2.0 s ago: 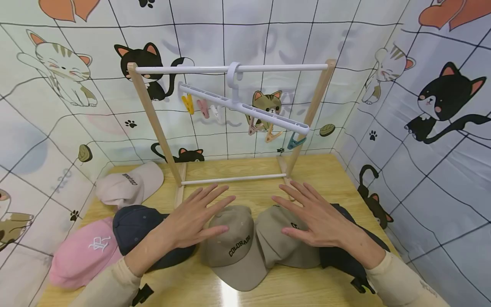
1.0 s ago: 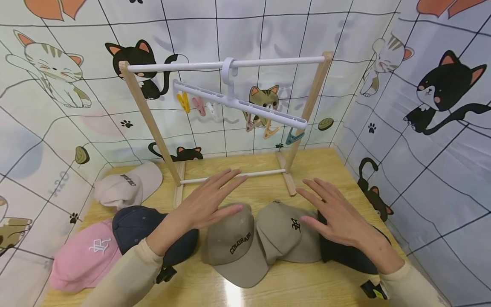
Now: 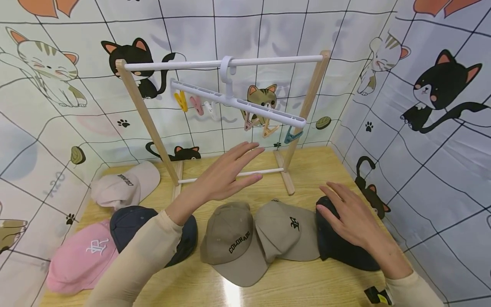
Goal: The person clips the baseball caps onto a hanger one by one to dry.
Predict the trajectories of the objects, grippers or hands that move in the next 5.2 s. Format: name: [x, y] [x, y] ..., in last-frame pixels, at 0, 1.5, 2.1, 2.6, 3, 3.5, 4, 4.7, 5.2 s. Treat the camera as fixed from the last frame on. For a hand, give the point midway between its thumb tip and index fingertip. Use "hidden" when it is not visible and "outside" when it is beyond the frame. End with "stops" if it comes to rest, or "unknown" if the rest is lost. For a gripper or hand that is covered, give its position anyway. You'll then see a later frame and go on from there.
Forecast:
dark navy baseball cap: [344, 246] [344, 246] [344, 246] [344, 246] [344, 246] [345, 243] [349, 237] [354, 234] [355, 231]
left hand: [265, 163] [296, 131] [304, 124] [306, 123] [310, 126] [309, 133] [305, 139] stops
right hand: [323, 197] [321, 201] [322, 204] [321, 208] [321, 209] [319, 209] [321, 207] [325, 207] [331, 207]

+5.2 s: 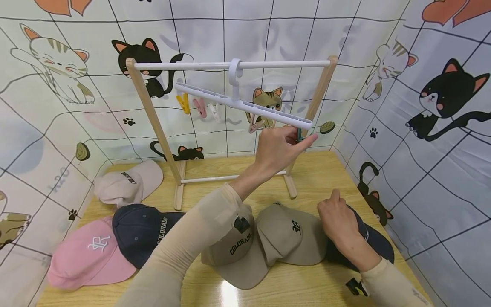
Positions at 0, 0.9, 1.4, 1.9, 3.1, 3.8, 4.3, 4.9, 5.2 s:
dark navy baseball cap: [359, 236] [337, 215] [321, 195] [311, 185] [303, 183] [300, 183] [298, 181] stops
right hand: [334, 211] [341, 191] [337, 180] [327, 167] [316, 158] [317, 156] stops

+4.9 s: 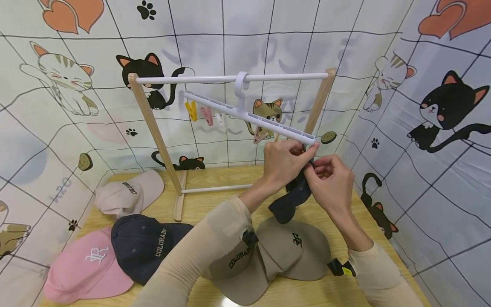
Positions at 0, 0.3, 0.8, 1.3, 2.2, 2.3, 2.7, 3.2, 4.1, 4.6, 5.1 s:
dark navy baseball cap: [295, 193] [294, 193] [290, 194] [290, 194] [291, 192] [291, 192] [291, 180] [288, 174] [282, 169] [279, 168] [277, 169]
left hand: [315, 153] [314, 154] [312, 156] [311, 157] [314, 154] [313, 153] [299, 159] [273, 170] [253, 195] [253, 211] [256, 222]
right hand: [315, 164] [315, 164] [314, 163] [314, 162] [313, 160] [313, 159] [311, 157] [310, 153] [303, 149] [300, 148] [298, 148]

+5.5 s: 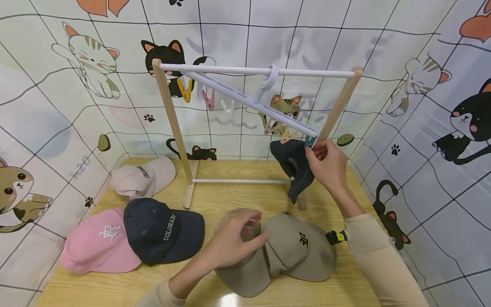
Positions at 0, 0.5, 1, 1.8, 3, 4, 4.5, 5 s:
dark navy baseball cap: [293, 167] [292, 170] [284, 163] stops
left hand: [269, 225] [271, 235] [270, 237] [273, 233] [282, 232] [291, 231] [294, 231] [299, 221]
right hand: [315, 148] [313, 149] [317, 151] [311, 158] [283, 158] [286, 149] [290, 144] [295, 136]

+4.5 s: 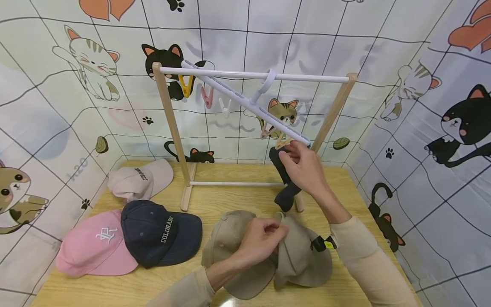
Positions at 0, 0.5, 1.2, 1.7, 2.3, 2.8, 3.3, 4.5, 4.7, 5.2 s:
khaki cap with black monogram: [301, 251] [290, 243] [280, 224] [271, 212] [262, 202] [256, 195] [255, 195] [257, 185] [259, 181] [262, 177]
left hand: [291, 232] [296, 222] [292, 204] [282, 190] [273, 177] [268, 172] [266, 170] [270, 159] stops
right hand: [287, 146] [292, 138] [293, 131] [291, 131] [287, 135] [286, 130] [285, 127] [289, 128] [289, 130] [289, 134]

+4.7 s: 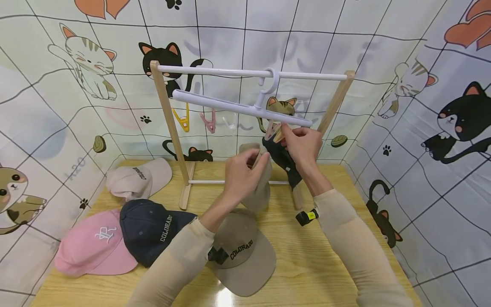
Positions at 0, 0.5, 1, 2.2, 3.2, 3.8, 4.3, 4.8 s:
white hanger with colored clips: [258, 111] [256, 111] [256, 111] [251, 112] [246, 113] stops
left hand: [270, 156] [268, 159] [270, 162] [282, 162] [282, 156] [280, 155] [279, 154] [276, 153]
right hand: [287, 128] [287, 132] [289, 135] [288, 137] [283, 136] stops

